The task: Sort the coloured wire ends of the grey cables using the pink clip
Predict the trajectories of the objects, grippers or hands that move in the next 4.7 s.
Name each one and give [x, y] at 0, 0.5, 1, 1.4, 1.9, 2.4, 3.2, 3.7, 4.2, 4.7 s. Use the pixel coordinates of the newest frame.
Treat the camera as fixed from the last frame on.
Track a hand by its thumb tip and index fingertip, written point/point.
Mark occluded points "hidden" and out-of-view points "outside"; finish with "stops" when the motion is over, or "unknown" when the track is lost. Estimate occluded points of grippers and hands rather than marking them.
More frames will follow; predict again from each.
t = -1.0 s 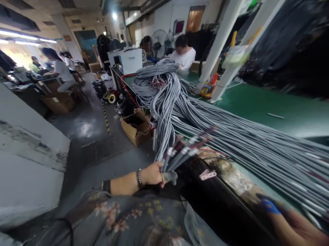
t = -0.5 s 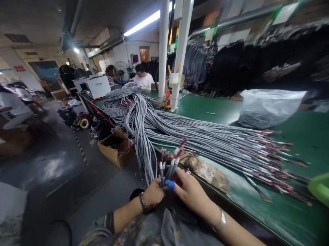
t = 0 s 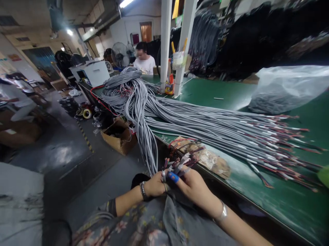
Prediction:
bunch of grey cables: [169, 174] [158, 183] [150, 176] [164, 177] [154, 170] [164, 176] [163, 174] [160, 169] [157, 167] [162, 166]
left hand: [181, 189]/[186, 180] [150, 186]/[157, 183] [147, 172]/[155, 165] [178, 188]/[183, 178] [163, 171]/[164, 184] [173, 179]/[169, 189] [178, 178]/[169, 189] [174, 172]/[169, 181] [171, 167]/[166, 174] [177, 172]/[171, 177]
right hand: [170, 173]/[170, 176] [180, 175]/[180, 180] [161, 184]/[161, 187] [159, 185]/[159, 189] [171, 182]/[171, 186] [174, 175]/[174, 178] [174, 172]/[175, 175] [173, 172]/[173, 176] [171, 174]/[170, 177] [191, 163]/[183, 169]

